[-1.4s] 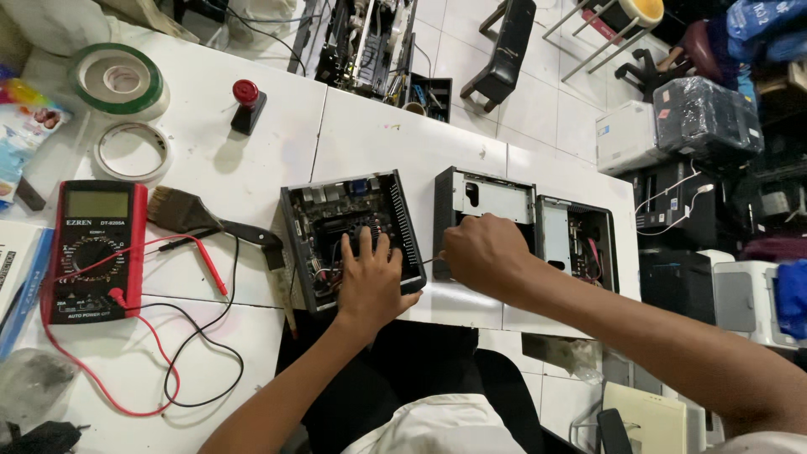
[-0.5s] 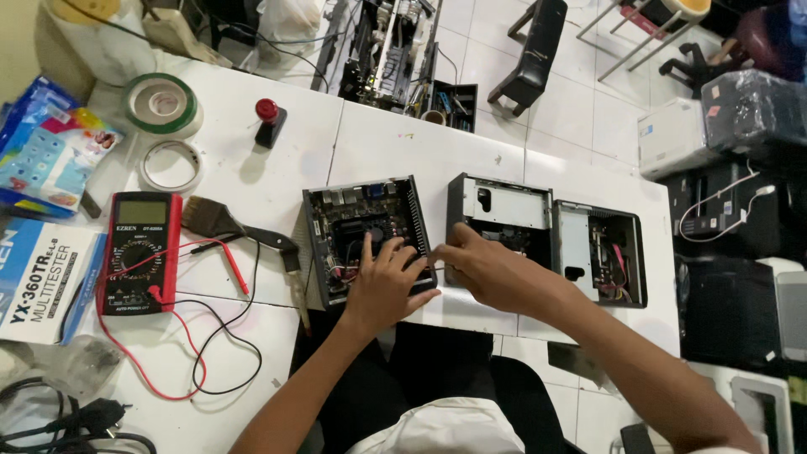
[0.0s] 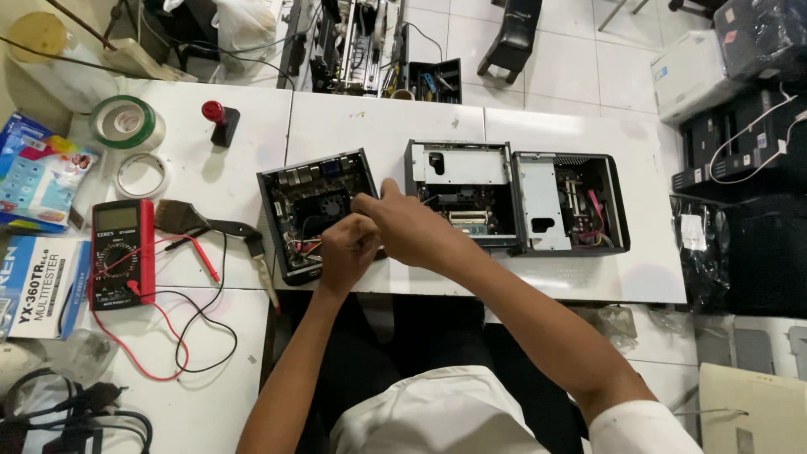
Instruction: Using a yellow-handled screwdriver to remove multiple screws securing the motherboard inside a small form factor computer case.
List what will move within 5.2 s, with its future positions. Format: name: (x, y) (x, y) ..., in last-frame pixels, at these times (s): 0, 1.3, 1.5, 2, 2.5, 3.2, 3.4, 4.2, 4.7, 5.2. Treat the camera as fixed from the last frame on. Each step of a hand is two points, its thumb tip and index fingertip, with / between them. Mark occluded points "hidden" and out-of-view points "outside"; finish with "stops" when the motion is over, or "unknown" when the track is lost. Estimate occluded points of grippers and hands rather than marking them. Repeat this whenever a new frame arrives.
small black open computer case with fan: (320, 216) (338, 213) (334, 213) (340, 210) (329, 212) (321, 199) (332, 202) (335, 195) (335, 195) (335, 201)
yellow-handled screwdriver: hidden hidden hidden hidden (475, 273) (471, 277) (469, 274) (438, 286) (371, 247) (392, 251)
wide black-handled paintbrush: (204, 223) (204, 223) (204, 223) (204, 223) (204, 223) (204, 223) (204, 223) (204, 223) (205, 201) (201, 192)
small wooden-handled brush with red tip: (264, 274) (264, 274) (264, 274) (264, 274) (264, 274) (264, 274) (264, 274) (279, 270) (219, 220) (231, 231)
left hand: (384, 229)/(385, 234) (368, 194)/(371, 227) (341, 195)/(350, 233) (427, 295)/(432, 303) (336, 281)/(334, 261) (368, 242)/(359, 211) (381, 248)/(376, 206) (280, 267)/(253, 233) (245, 236)/(232, 206) (317, 169)/(324, 148)
right hand: (386, 237)/(363, 213) (378, 256)/(378, 250) (371, 271)/(373, 248) (394, 306)/(388, 297) (453, 261)/(444, 263) (459, 264)/(448, 259) (458, 264)/(447, 258) (426, 277)/(417, 270) (355, 238)/(358, 245) (381, 246)/(378, 262)

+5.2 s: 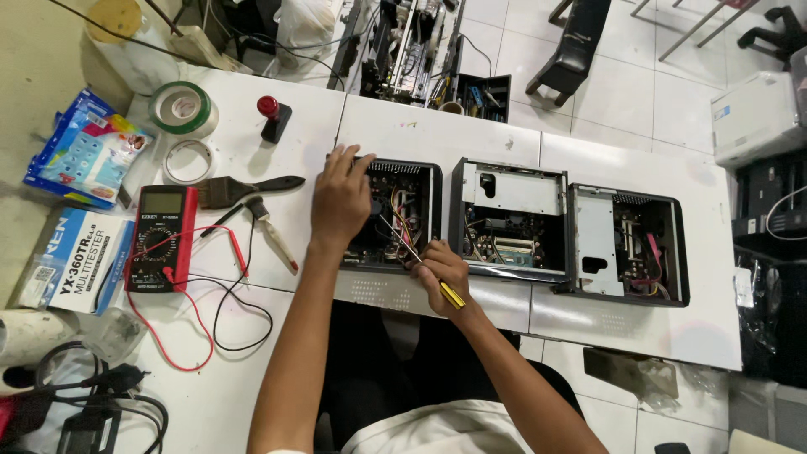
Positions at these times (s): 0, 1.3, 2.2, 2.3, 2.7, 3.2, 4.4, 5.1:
small black open computer case with fan: (381, 214) (384, 240) stops
yellow-handled screwdriver: (432, 274) (460, 200) (455, 197) (453, 193) (427, 164) (430, 166) (423, 162) hidden
left hand: (365, 177)/(374, 157) (390, 202)/(389, 182) (390, 201)/(389, 181) (390, 201)/(389, 181) (388, 201)/(389, 181) (388, 204)/(388, 182) (384, 206)/(387, 180) (410, 189)/(418, 193)
right hand: (423, 267)/(416, 282) (441, 188)/(456, 201) (430, 188)/(448, 201) (429, 185)/(446, 197) (418, 153)/(427, 143) (440, 171)/(436, 165) (418, 150)/(416, 143) (394, 137)/(385, 138)

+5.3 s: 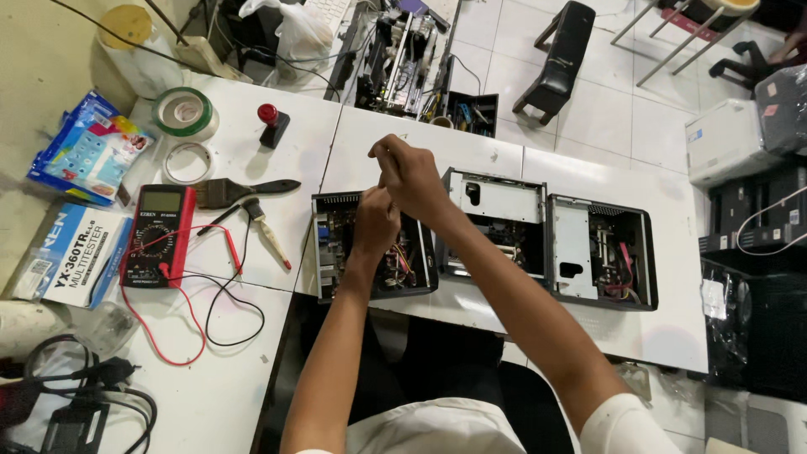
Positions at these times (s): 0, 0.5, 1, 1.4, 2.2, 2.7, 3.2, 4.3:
yellow-handled screwdriver: hidden hidden hidden hidden hidden (410, 170) hidden (411, 195)
right hand: (378, 150)/(369, 154) (359, 167)/(367, 181) (415, 186)/(418, 187) (409, 180)/(420, 187) (413, 184)/(416, 190) (416, 177)/(406, 169) (396, 163)/(399, 185) (386, 146)/(375, 161)

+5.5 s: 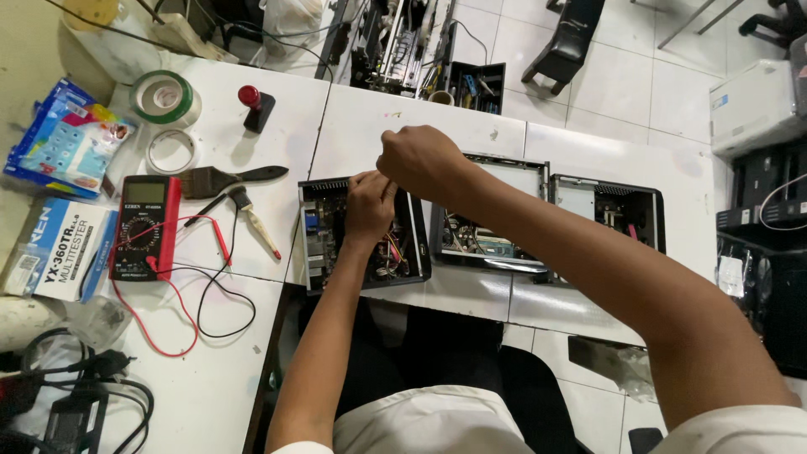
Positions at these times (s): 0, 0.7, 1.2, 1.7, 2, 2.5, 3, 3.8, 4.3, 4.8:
small black open computer case with fan: (364, 233) (364, 232) (362, 236) (364, 233) (360, 227) (362, 224) (358, 223) (352, 219) (365, 224) (368, 225)
yellow-handled screwdriver: (387, 184) (412, 182) (429, 162) (427, 211) (434, 232) (450, 212) (403, 239) (358, 212) (343, 168) (338, 166)
left hand: (399, 180)/(399, 182) (394, 185)/(402, 176) (371, 234)/(368, 209) (368, 238)/(376, 233) (401, 249)/(393, 230) (385, 258)/(391, 234) (327, 215)/(340, 205) (303, 191)/(311, 171) (303, 177)/(310, 164) (303, 175)/(313, 163)
right hand: (401, 160)/(406, 166) (438, 169)/(437, 173) (448, 174)/(443, 154) (434, 211)/(434, 211) (437, 226)/(439, 226) (450, 240)/(449, 238) (411, 241)/(409, 241) (368, 212)/(369, 215) (348, 166)/(347, 168) (350, 160)/(348, 165)

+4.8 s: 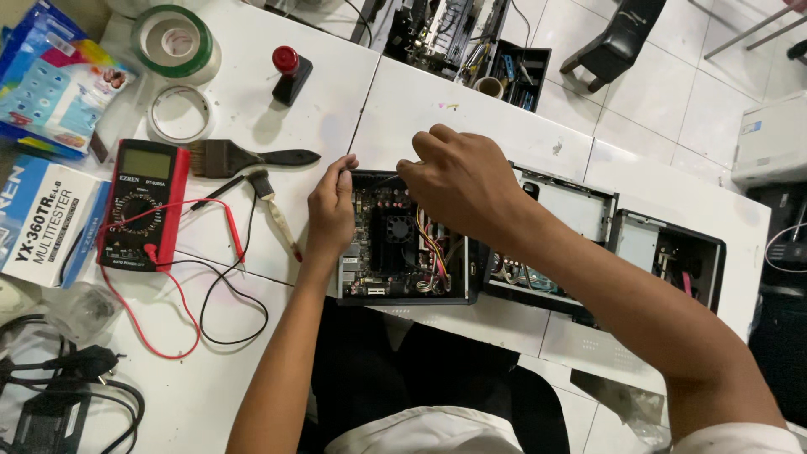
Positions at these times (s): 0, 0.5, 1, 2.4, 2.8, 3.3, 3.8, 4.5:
yellow-handled screwdriver: (397, 177) (388, 181) (396, 167) (389, 156) (353, 168) (353, 160) (353, 153) hidden
right hand: (414, 172)/(409, 177) (403, 174)/(402, 178) (412, 151)/(429, 167) (403, 150)/(410, 154) (372, 157)/(396, 168) (380, 150)/(379, 149) (379, 157)/(386, 162) (383, 173)/(380, 175)

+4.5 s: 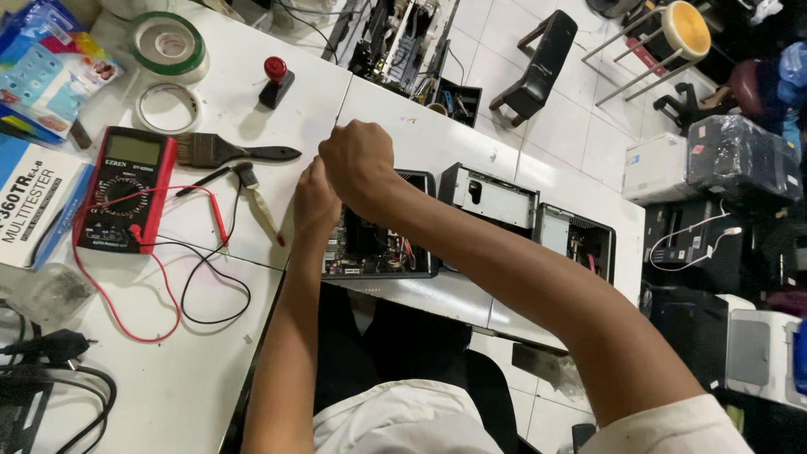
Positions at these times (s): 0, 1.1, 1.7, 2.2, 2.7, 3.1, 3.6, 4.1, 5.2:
small black open computer case with fan: (378, 224) (378, 225) (373, 226) (371, 224) (370, 225) (368, 227) (355, 228) (353, 225) (363, 230)
left hand: (330, 168)/(332, 161) (343, 173)/(343, 173) (336, 178)/(340, 166) (313, 154)/(319, 141) (295, 182)/(300, 169) (311, 178)/(316, 167) (316, 176)/(320, 167) (309, 174)/(313, 167) (325, 175)/(327, 170)
right hand: (357, 170)/(355, 171) (352, 151)/(353, 156) (341, 155)/(338, 156) (316, 160)/(312, 161) (319, 162)/(319, 166) (322, 152)/(324, 160) (314, 158)/(315, 164) (319, 143)/(316, 152) (337, 155)/(341, 161)

